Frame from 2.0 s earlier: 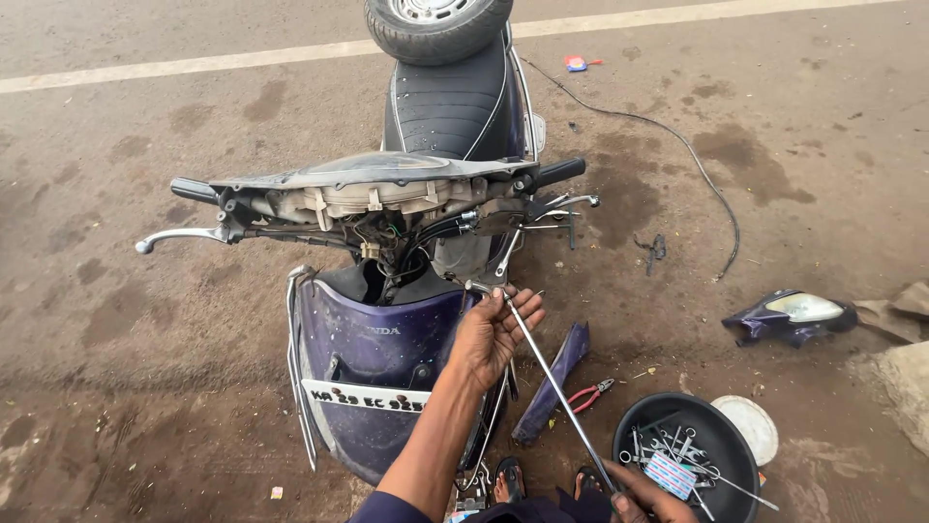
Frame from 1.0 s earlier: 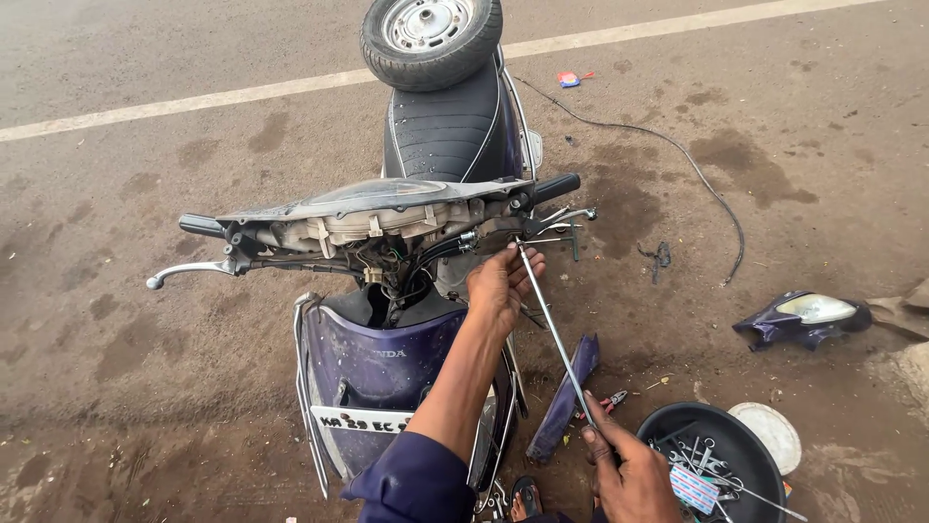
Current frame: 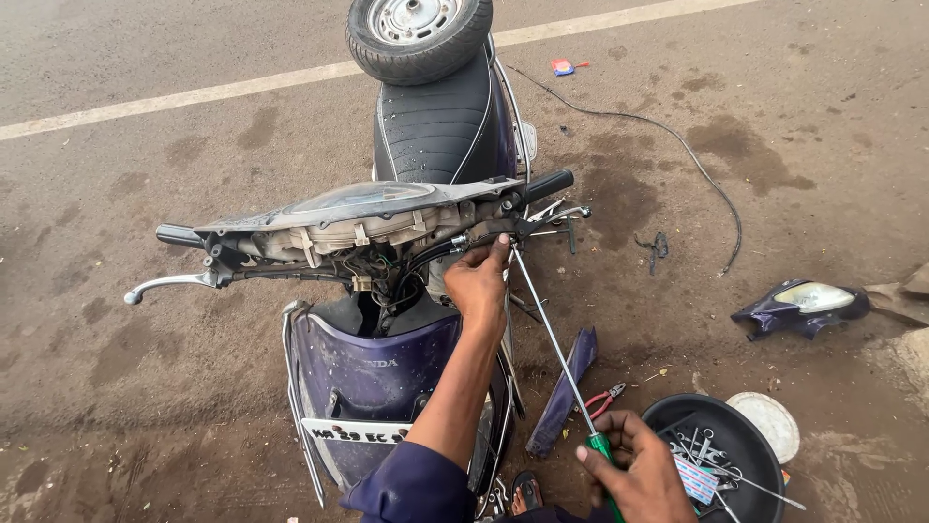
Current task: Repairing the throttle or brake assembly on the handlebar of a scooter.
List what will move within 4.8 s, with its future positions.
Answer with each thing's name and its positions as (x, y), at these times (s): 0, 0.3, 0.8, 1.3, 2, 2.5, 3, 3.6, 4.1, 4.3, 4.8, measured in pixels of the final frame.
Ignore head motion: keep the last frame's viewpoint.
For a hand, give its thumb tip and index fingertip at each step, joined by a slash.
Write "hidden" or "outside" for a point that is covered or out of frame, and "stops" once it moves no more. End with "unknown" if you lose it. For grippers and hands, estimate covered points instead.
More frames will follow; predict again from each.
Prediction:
long screwdriver with green handle: (572, 384) (567, 382) (563, 379) (569, 379) (561, 379) (563, 380) (557, 378) stops
left hand: (503, 238)/(500, 246) (502, 238)/(499, 248) (493, 249)/(504, 255) (536, 313)/(568, 322) (536, 306)/(541, 316) (535, 307)/(546, 312) (542, 307)/(536, 317) (535, 306)/(532, 311) (535, 302)/(534, 305) stops
right hand: (579, 442)/(594, 414) (597, 436)/(590, 426) (595, 434)/(584, 434) (599, 425)/(584, 432) (588, 425)/(571, 436) (596, 427)/(571, 437) (586, 430)/(567, 443) (584, 438)/(575, 444) (582, 439)/(565, 441) (579, 434)/(551, 431) (577, 434)/(569, 429)

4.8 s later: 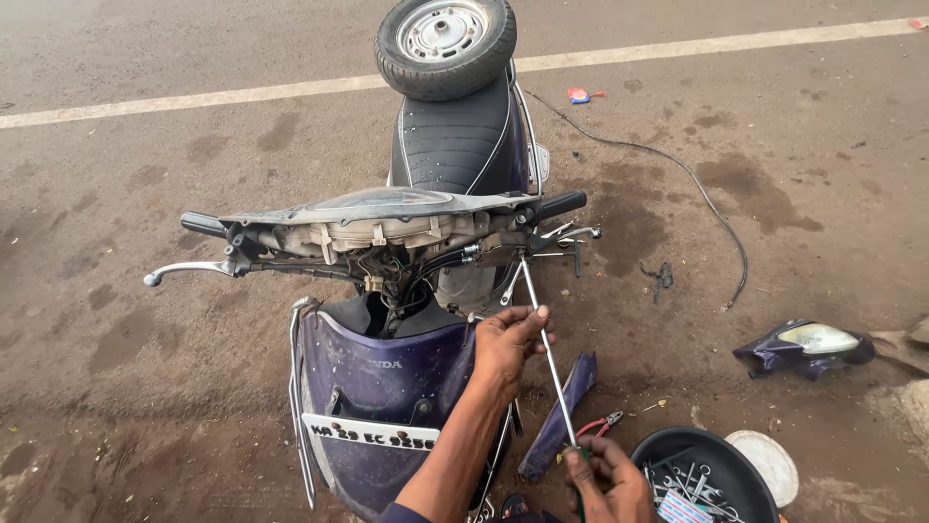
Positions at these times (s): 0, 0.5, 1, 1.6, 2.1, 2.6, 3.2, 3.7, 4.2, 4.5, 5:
left hand: (544, 310)/(543, 313) (540, 304)/(537, 313) (524, 297)/(531, 297) (490, 268)/(521, 244) (501, 271)/(515, 255) stops
right hand: (578, 449)/(570, 445) (577, 450)/(577, 442) (582, 458)/(575, 448) (589, 455)/(595, 442) (577, 464)/(577, 440) (578, 465)/(585, 446) (583, 463)/(594, 451) (582, 460)/(588, 449) (576, 466)/(584, 461) (581, 460)/(555, 460) (593, 458)/(559, 460)

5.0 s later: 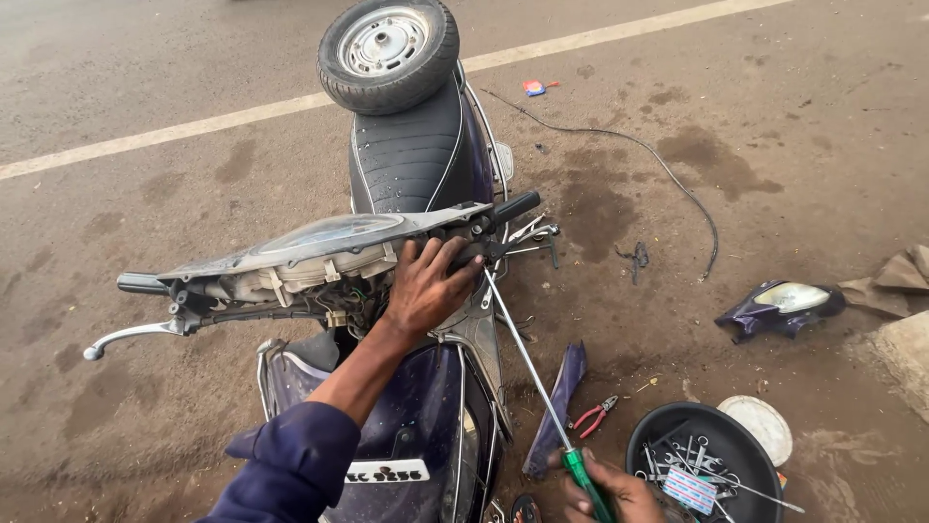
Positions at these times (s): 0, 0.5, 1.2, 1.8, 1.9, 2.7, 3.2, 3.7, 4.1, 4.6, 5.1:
left hand: (471, 281)/(480, 261) (471, 272)/(471, 237) (467, 269)/(463, 232) (465, 269)/(460, 236) (465, 271)/(460, 237) (463, 271)/(463, 239) (471, 263)/(463, 240) (473, 262)/(463, 242) (481, 264)/(461, 244) (467, 261)/(463, 244) (465, 265)/(466, 245)
right hand: (585, 457)/(553, 464) (581, 459)/(568, 458) (578, 449)/(549, 447) (572, 448)/(547, 446) (575, 446)/(558, 430) (567, 451)/(572, 429) (575, 461)/(570, 433) (560, 457)/(549, 432) (558, 458)/(567, 418) (564, 457)/(572, 438) (571, 446)/(539, 455)

